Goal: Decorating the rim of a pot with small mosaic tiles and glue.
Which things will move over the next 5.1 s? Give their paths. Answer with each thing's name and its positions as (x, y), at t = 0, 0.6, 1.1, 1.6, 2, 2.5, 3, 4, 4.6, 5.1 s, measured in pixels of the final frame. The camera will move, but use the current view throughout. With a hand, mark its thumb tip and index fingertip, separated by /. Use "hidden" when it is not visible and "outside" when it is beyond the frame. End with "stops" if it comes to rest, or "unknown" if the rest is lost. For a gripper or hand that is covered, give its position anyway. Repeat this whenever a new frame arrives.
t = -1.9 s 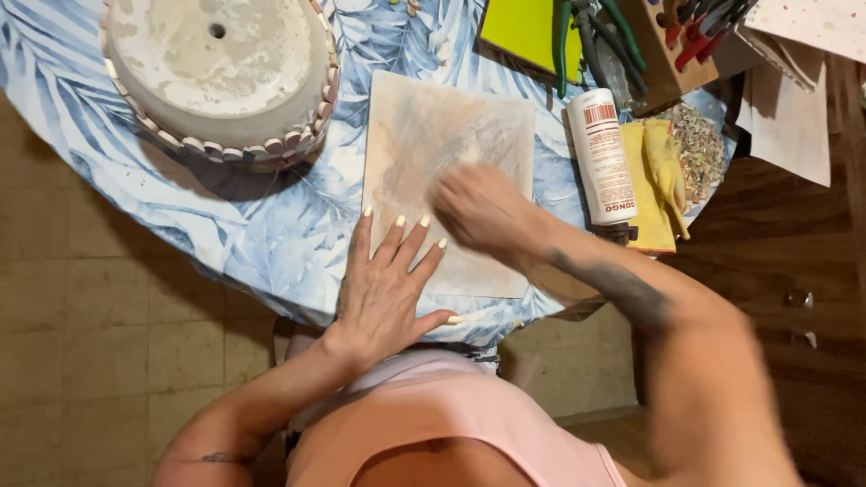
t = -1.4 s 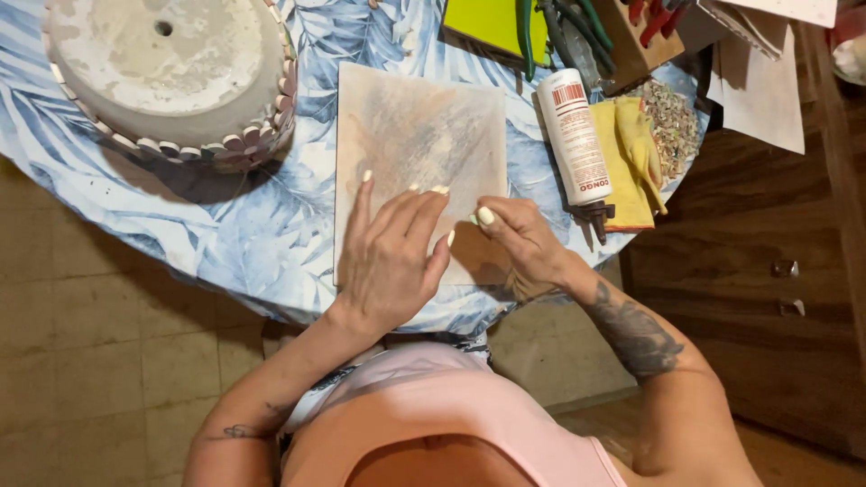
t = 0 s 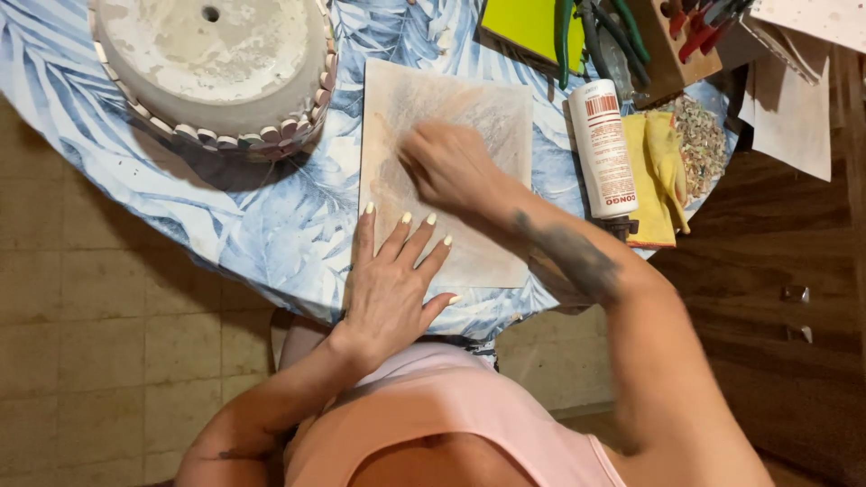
left hand: (453, 297)/(444, 247) (455, 302)/(443, 244) (454, 306)/(444, 247) (466, 247)/(480, 211) (465, 239)/(475, 215) (451, 279)/(445, 236) (449, 293)/(439, 244) (444, 304)/(435, 245) (448, 297)/(439, 243) (469, 241)/(479, 214)
right hand: (405, 162)/(419, 163) (438, 213)/(448, 211) (511, 234)/(514, 238) (485, 217)/(475, 239) (480, 216)/(480, 242) (490, 241)/(497, 241) (404, 164)/(416, 165) (470, 239)/(478, 240) (505, 249)/(508, 244) (485, 224)/(488, 242)

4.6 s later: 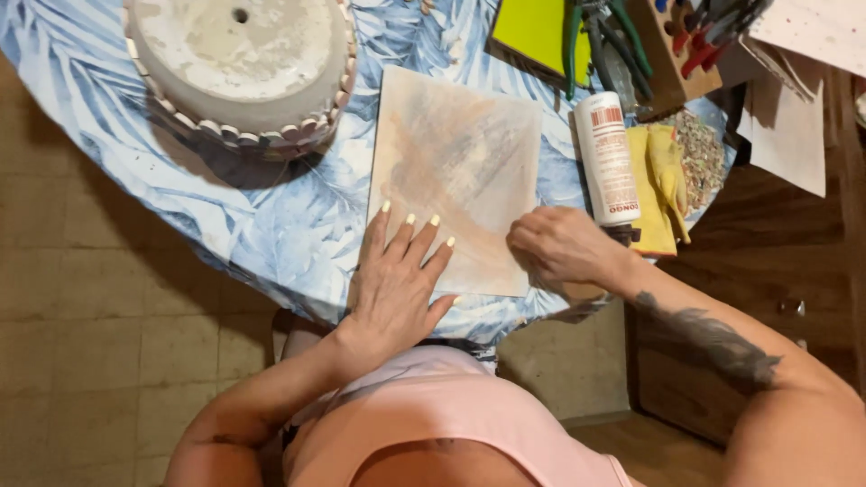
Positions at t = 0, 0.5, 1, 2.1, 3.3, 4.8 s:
left hand: (458, 297)/(451, 243) (482, 241)/(493, 215) (481, 240)/(487, 223) (469, 308)/(464, 239) (473, 312)/(465, 236) (494, 256)/(487, 190)
right hand: (514, 251)/(517, 247) (498, 225)/(499, 243) (494, 227)/(493, 245) (480, 224)/(494, 234) (498, 239)/(502, 242) (502, 201)/(497, 217)

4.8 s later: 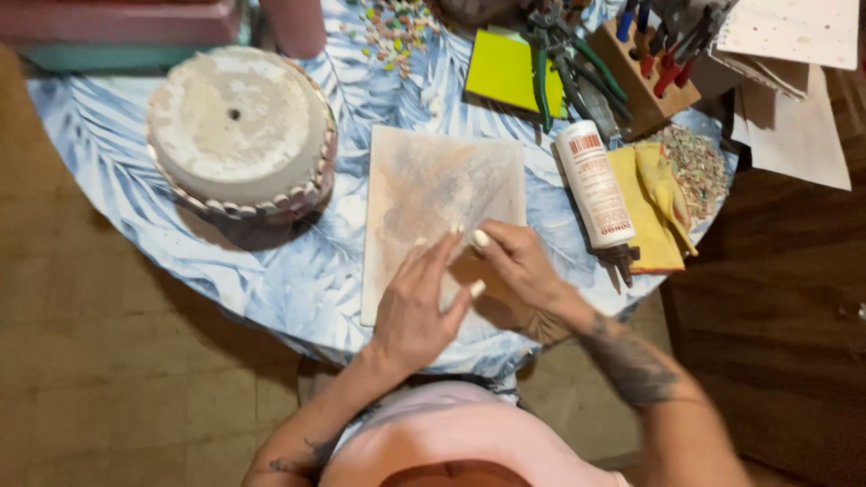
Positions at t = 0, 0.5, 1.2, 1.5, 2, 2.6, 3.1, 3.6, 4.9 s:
light green mosaic tile: hidden (453, 243) hidden hidden hidden hidden (473, 264) (462, 258) (443, 273)
left hand: (476, 292)/(459, 233) (450, 263)/(453, 225) (464, 332)/(451, 279) (466, 341)/(449, 279) (468, 347)/(449, 281) (465, 349)/(446, 280) (461, 284)/(465, 239) (449, 275)/(460, 241) (442, 286)/(446, 250)
right hand: (480, 240)/(479, 255) (457, 241)/(455, 262) (397, 189)/(408, 188) (473, 274)/(485, 273) (415, 209)/(422, 208) (401, 190)/(407, 192) (481, 266)/(481, 281) (473, 256)/(459, 271) (441, 270)/(439, 285)

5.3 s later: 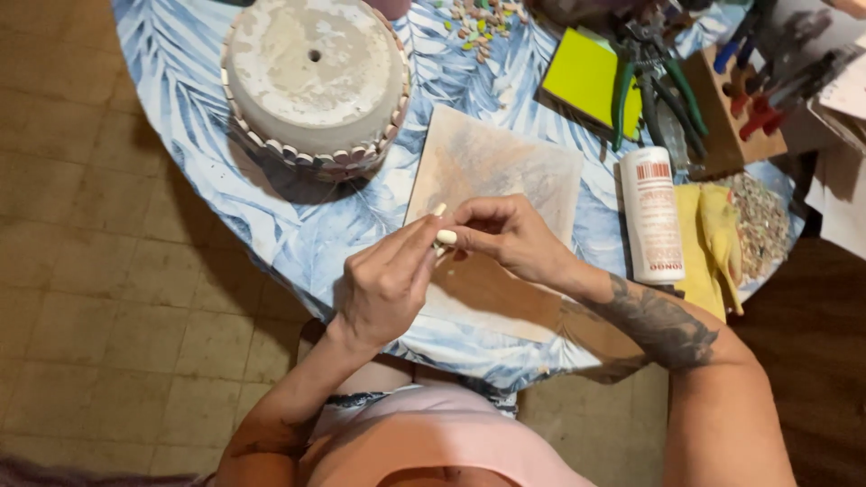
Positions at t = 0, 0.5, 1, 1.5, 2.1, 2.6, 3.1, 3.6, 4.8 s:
light green mosaic tile: (437, 243) (379, 150) (370, 146) hidden hidden hidden hidden hidden hidden
left hand: (435, 248)/(445, 223) (367, 181)/(342, 166) (363, 157)/(329, 137) (362, 163)/(325, 139) (344, 180)/(316, 156) (346, 180)/(319, 158) (345, 200)/(325, 185) (436, 221)/(461, 226) (424, 214)/(445, 189)
right hand: (440, 238)/(437, 240) (389, 147)/(389, 140) (381, 140)/(381, 133) (386, 136)/(405, 116) (380, 190)/(373, 149) (389, 181)/(378, 144) (409, 217)/(397, 184) (529, 124)/(517, 99) outside

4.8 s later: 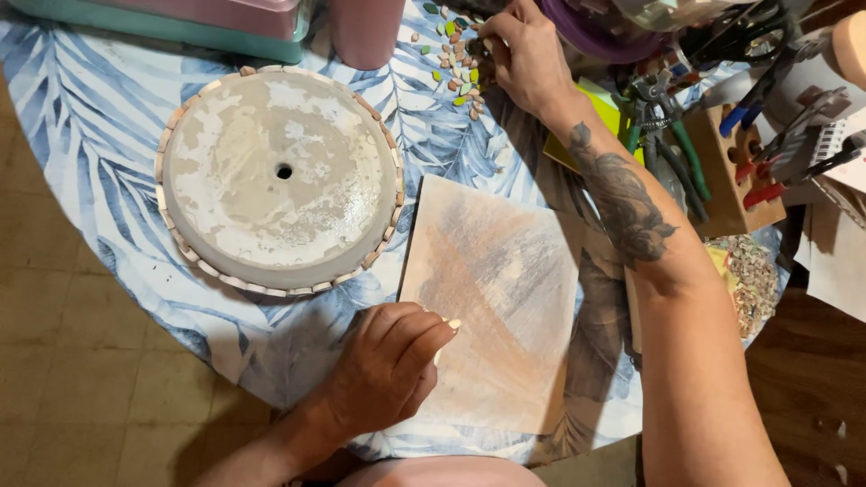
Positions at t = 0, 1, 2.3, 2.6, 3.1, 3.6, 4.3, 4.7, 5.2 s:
dark green mosaic tile: hidden hidden (501, 402) hidden hidden hidden hidden hidden (539, 372)
left hand: (425, 353)/(451, 329) (426, 349)/(445, 329) (498, 418)/(506, 394) (486, 472)/(481, 421) outside/(472, 420) outside/(474, 415) outside/(473, 416) outside/(471, 418) outside/(476, 423)
right hand: (495, 37)/(483, 32) (488, 82)/(493, 87) (504, 395)/(505, 407) (529, 408)/(538, 408) (434, 258)/(448, 261) (487, 374)/(498, 373) (495, 388)/(503, 382) (472, 358)/(480, 354) (547, 370)/(539, 388)

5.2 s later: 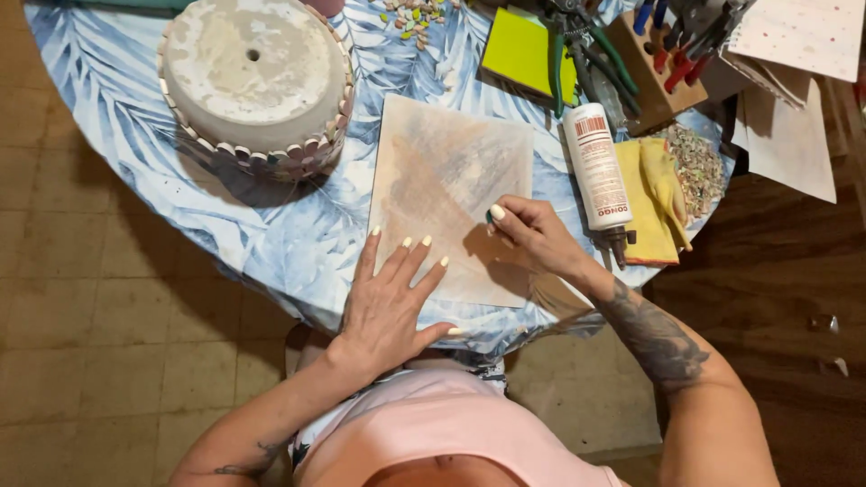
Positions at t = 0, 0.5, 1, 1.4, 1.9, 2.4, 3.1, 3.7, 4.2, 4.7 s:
dark green mosaic tile: (490, 216) hidden hidden hidden (489, 239) (475, 234) hidden hidden hidden hidden
left hand: (456, 331)/(443, 265) (455, 327)/(442, 264) (452, 329)/(439, 264) (450, 329)/(438, 266) (465, 265)/(465, 223) (469, 246)/(478, 224) (453, 307)/(446, 259) (455, 317)/(443, 261) (456, 322)/(442, 261) (457, 327)/(441, 262)
right hand: (495, 212)/(492, 231) (462, 253)/(476, 257) (481, 268)/(492, 273) (402, 184)/(415, 185) (499, 240)/(494, 247) (482, 229)/(479, 243) (480, 250)/(484, 250) (480, 257)/(488, 258) (413, 193)/(423, 193) (396, 174)/(405, 171)

